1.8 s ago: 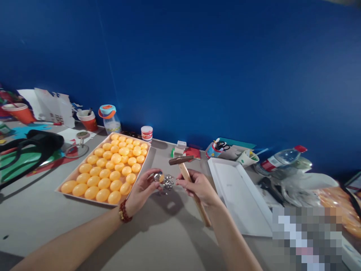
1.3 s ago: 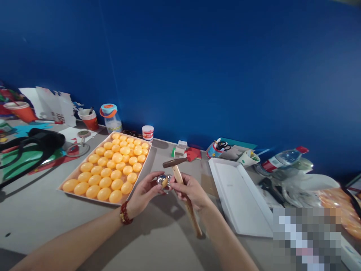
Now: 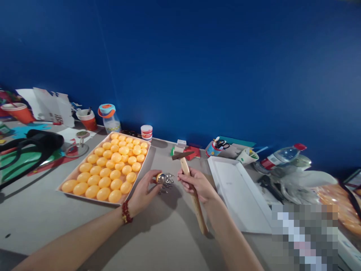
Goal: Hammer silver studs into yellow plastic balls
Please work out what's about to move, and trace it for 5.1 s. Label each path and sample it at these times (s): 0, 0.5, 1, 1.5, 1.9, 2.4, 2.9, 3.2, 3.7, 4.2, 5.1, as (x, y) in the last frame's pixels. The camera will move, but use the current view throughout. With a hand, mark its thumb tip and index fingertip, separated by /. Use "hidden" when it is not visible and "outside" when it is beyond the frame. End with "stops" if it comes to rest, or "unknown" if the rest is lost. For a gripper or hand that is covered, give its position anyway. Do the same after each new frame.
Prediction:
wooden-handled hammer: (191, 189) (191, 189) (185, 194) stops
right hand: (179, 175)/(180, 174) (179, 175)/(180, 173) (170, 180)/(172, 179) (169, 182)/(171, 181) (166, 183)/(169, 182) stops

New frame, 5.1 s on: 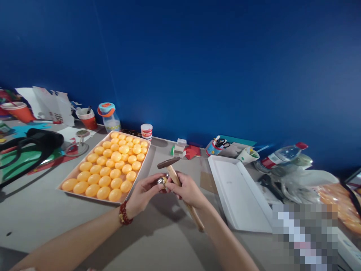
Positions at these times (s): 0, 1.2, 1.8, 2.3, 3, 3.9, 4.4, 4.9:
wooden-handled hammer: (183, 193) (185, 182) (178, 184) (182, 179) (184, 183) (178, 186) (181, 189) (180, 191)
yellow ball with silver studs: (162, 181) (159, 175) (163, 181) (161, 178) (157, 175) (163, 182) stops
left hand: (162, 184)/(165, 176) (157, 176)/(159, 170) (157, 184)/(160, 175) (159, 181)/(161, 174) (157, 177)/(158, 171) (162, 187)/(165, 175) (164, 189)/(169, 177) (164, 189)/(169, 177)
right hand: (165, 183)/(168, 184) (174, 180)/(172, 179) (165, 187)/(166, 183) (171, 180)/(169, 176) (175, 183)/(171, 179) (166, 188)/(163, 176) (167, 182)/(165, 179) (166, 183)/(164, 180)

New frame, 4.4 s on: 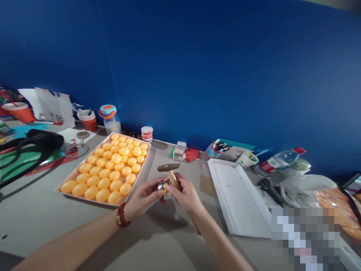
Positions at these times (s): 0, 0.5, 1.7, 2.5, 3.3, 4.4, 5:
wooden-handled hammer: (180, 193) (180, 194) (183, 198) (182, 196) (182, 196) (181, 196) (187, 189)
left hand: (164, 192)/(169, 180) (164, 192)/(169, 180) (163, 192)/(168, 180) (163, 193)/(166, 182) (165, 196)/(167, 182) (161, 188)/(166, 179) (158, 186)/(164, 178)
right hand: (167, 185)/(165, 182) (166, 186)/(164, 183) (166, 186)/(165, 182) (165, 189)/(164, 181) (165, 187)/(164, 182) (164, 189)/(165, 183) (178, 184)/(175, 182)

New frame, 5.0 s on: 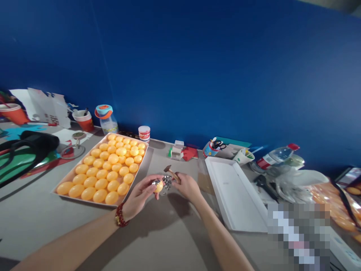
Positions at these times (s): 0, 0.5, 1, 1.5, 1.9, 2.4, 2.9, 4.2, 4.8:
wooden-handled hammer: (185, 187) (187, 190) (179, 190) (177, 191) (195, 188) (202, 195) stops
yellow ball with silver studs: (158, 185) (160, 184) (154, 178) (154, 178) (156, 180) (161, 187) (161, 187) (163, 188) (166, 191)
left hand: (156, 185)/(162, 178) (159, 189)/(163, 176) (158, 182)/(158, 171) (157, 181)/(157, 171) (159, 183)/(160, 173) (164, 190)/(165, 180) (163, 190)/(165, 180) (164, 192)/(165, 182) (166, 197)/(169, 184)
right hand: (175, 183)/(173, 181) (174, 180)/(174, 181) (174, 192)/(172, 194) (174, 194)/(173, 196) (189, 182)/(189, 184) (193, 186)/(193, 188) (191, 186)/(193, 189) (187, 187)/(182, 186) (179, 186)/(179, 187)

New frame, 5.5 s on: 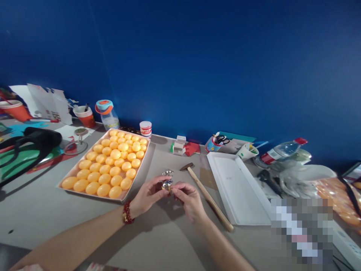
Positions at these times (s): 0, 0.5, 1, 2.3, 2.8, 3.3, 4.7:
right hand: (173, 189)/(173, 190) (173, 188)/(174, 189) (173, 187)/(174, 190) (173, 188)/(173, 191) (173, 188)/(173, 191) (173, 188)/(174, 192) (170, 197)/(170, 185)

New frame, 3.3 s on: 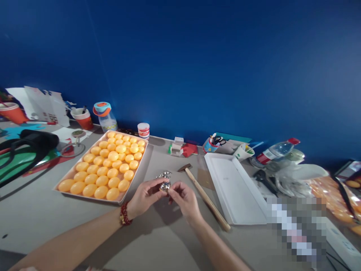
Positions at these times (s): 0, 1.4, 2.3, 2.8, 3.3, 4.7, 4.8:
right hand: (170, 189)/(172, 193) (167, 197)/(168, 186) (167, 198)/(168, 189) (171, 194)/(171, 188) stops

